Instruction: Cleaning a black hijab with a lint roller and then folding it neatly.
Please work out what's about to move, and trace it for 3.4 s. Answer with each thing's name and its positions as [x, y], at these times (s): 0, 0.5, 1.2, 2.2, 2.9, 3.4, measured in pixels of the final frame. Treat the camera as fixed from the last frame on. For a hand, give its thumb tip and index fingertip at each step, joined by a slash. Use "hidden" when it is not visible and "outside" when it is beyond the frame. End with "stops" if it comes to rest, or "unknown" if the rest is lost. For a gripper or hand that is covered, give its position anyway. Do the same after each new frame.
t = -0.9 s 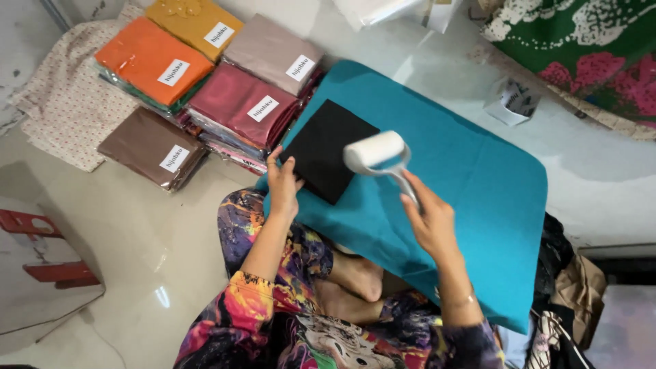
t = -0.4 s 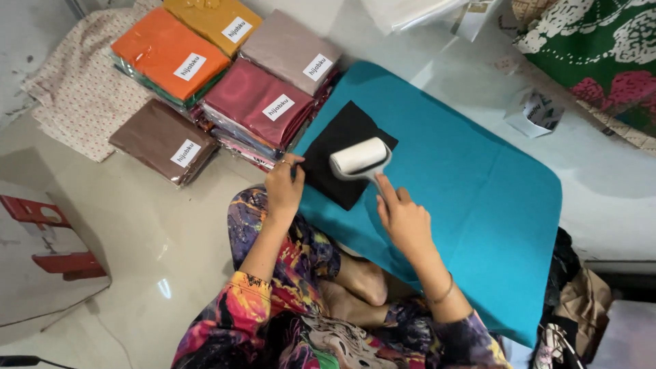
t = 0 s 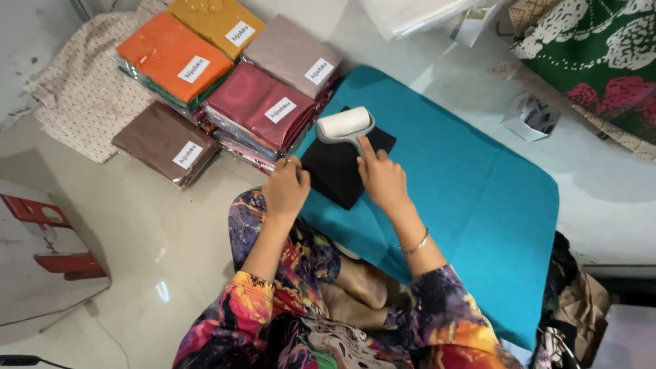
white lint roller with gray handle: [351, 134] [362, 155] [418, 223] [478, 218] [430, 200] [398, 185]
folded black hijab: [344, 157] [344, 157] [354, 161] [409, 199] stops
left hand: [301, 171]/[298, 173] [324, 166]/[310, 152] [342, 153]/[320, 149] [373, 221]/[375, 209] [384, 220]/[375, 226] [385, 234]/[380, 229]
right hand: [360, 161]/[359, 139] [371, 184]/[374, 161] [440, 265]/[437, 238] [489, 264]/[498, 238] [433, 233]/[441, 210] [407, 216]/[412, 193]

